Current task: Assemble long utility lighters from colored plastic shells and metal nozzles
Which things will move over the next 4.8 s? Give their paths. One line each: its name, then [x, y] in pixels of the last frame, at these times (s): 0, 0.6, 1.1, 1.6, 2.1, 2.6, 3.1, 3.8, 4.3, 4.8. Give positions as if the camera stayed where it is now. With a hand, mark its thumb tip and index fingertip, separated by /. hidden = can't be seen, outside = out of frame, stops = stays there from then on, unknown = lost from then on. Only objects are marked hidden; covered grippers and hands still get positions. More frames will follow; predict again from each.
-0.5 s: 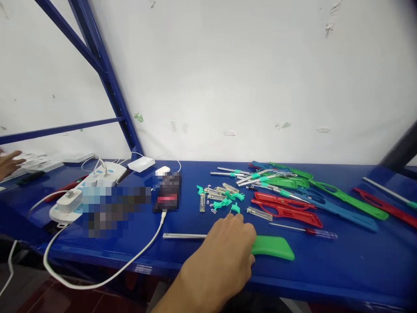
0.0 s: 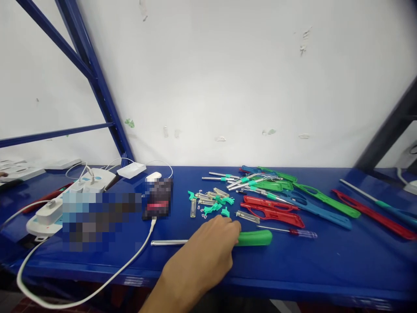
green utility lighter with metal nozzle: [248, 238] [250, 237] [247, 238] [246, 235] [245, 232] [251, 230] stops
left hand: [227, 239]/[239, 244] [239, 242]/[240, 237] [236, 247]/[238, 242] [233, 240]/[237, 235] [236, 221]/[240, 212] [240, 213]/[248, 219] [238, 218]/[243, 225] [246, 215]/[251, 222] [258, 208]/[257, 219] [281, 223]/[263, 240]

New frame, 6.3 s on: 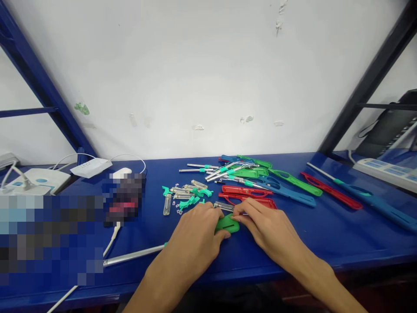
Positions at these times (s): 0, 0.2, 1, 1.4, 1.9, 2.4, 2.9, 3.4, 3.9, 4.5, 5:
green utility lighter with metal nozzle: [224, 224] [224, 225] [224, 225] [225, 224] [225, 224] [225, 223] [226, 224] [233, 221] stops
small screwdriver with purple handle: [266, 217] [266, 217] [266, 217] [266, 217] [266, 217] [266, 217] [266, 217] [268, 216] [281, 210] [267, 189] [248, 189]
left hand: [227, 235]/[225, 224] [229, 234]/[226, 225] [227, 232]/[226, 224] [227, 232]/[227, 226] [226, 231]/[225, 225] [227, 231]/[226, 224] [227, 231]/[225, 226] [224, 226]/[233, 215] [227, 229]/[235, 225] unknown
right hand: [237, 214]/[236, 218] [238, 219]/[234, 221] [246, 223]/[234, 219] [246, 226]/[234, 220] [248, 230]/[234, 223] [248, 229]/[234, 221] [274, 205]/[266, 198] [272, 212]/[271, 210] [292, 208]/[295, 202] [272, 169]/[268, 166] [251, 176]/[247, 173]

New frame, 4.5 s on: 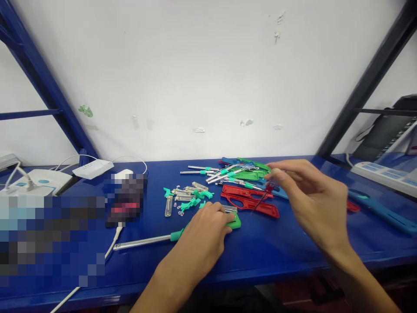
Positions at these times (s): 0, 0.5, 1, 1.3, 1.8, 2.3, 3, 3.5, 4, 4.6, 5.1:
green utility lighter with metal nozzle: [235, 224] [234, 223] [234, 223] [233, 224] [234, 223] [234, 222] [234, 224] [234, 224] [233, 225] [224, 222] [225, 222]
small screwdriver with purple handle: [268, 189] [250, 189] [246, 190] [246, 190] [247, 192] [240, 194] [240, 194] [242, 195] [234, 200] hidden hidden
right hand: [272, 171]/[268, 168] [252, 177]/[247, 175] [256, 175]/[251, 172] [255, 175]/[250, 173] [255, 176]/[251, 174] [250, 186]/[237, 177] [245, 187]/[235, 184] [246, 186]/[241, 183] [246, 189]/[241, 190] unknown

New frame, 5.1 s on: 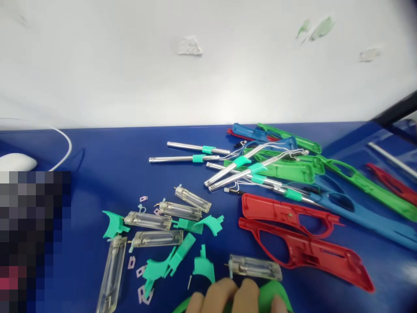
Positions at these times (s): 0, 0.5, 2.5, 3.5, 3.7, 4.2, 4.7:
green utility lighter with metal nozzle: [250, 293] [250, 285] outside outside outside outside hidden

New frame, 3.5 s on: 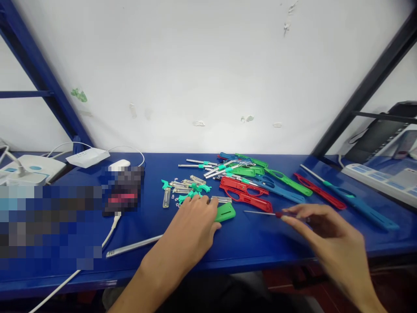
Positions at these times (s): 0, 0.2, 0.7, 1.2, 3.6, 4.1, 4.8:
green utility lighter with metal nozzle: [222, 213] [220, 215] [233, 225] [244, 193] [241, 201] [243, 201] [258, 206]
small screwdriver with purple handle: [277, 214] [261, 218] [259, 219] stops
left hand: [215, 224]/[218, 207] [213, 225]/[212, 221] [209, 233]/[229, 214] [223, 195]/[230, 198] [279, 242]/[239, 197] [282, 245]/[242, 196] [254, 200]/[247, 198]
right hand: [286, 216]/[297, 217] [266, 223]/[269, 222] [244, 235]/[241, 222] [261, 208]/[263, 206] [253, 213]/[235, 204] [249, 212]/[235, 202] [256, 195]/[231, 199]

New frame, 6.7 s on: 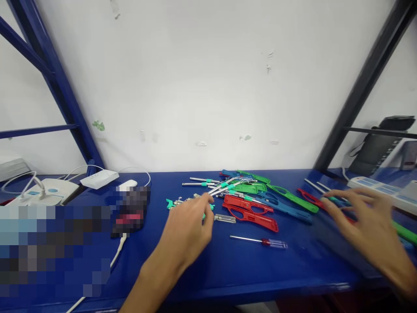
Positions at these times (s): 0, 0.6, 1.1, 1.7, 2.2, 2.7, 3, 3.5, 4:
small screwdriver with purple handle: [265, 242] [265, 242] [265, 242] [228, 229] [224, 229] [233, 223] stops
red plastic lighter shell half: [253, 217] [252, 216] [254, 217] [258, 218] [268, 221] [280, 224] [276, 236] [235, 250] [241, 258]
left hand: [207, 207]/[213, 205] [209, 217]/[214, 220] [230, 240]/[238, 242] [186, 219]/[202, 221] [186, 230]/[199, 241] [203, 228]/[211, 230] [206, 227]/[214, 226] [204, 225]/[203, 235] [239, 261]/[233, 251]
right hand: [315, 201]/[313, 194] [271, 221]/[268, 221] [270, 226]/[268, 219] [278, 220]/[274, 215] [289, 220]/[278, 216] [303, 225]/[290, 219] [296, 234]/[284, 231] [274, 203]/[268, 203] [276, 208]/[274, 209]

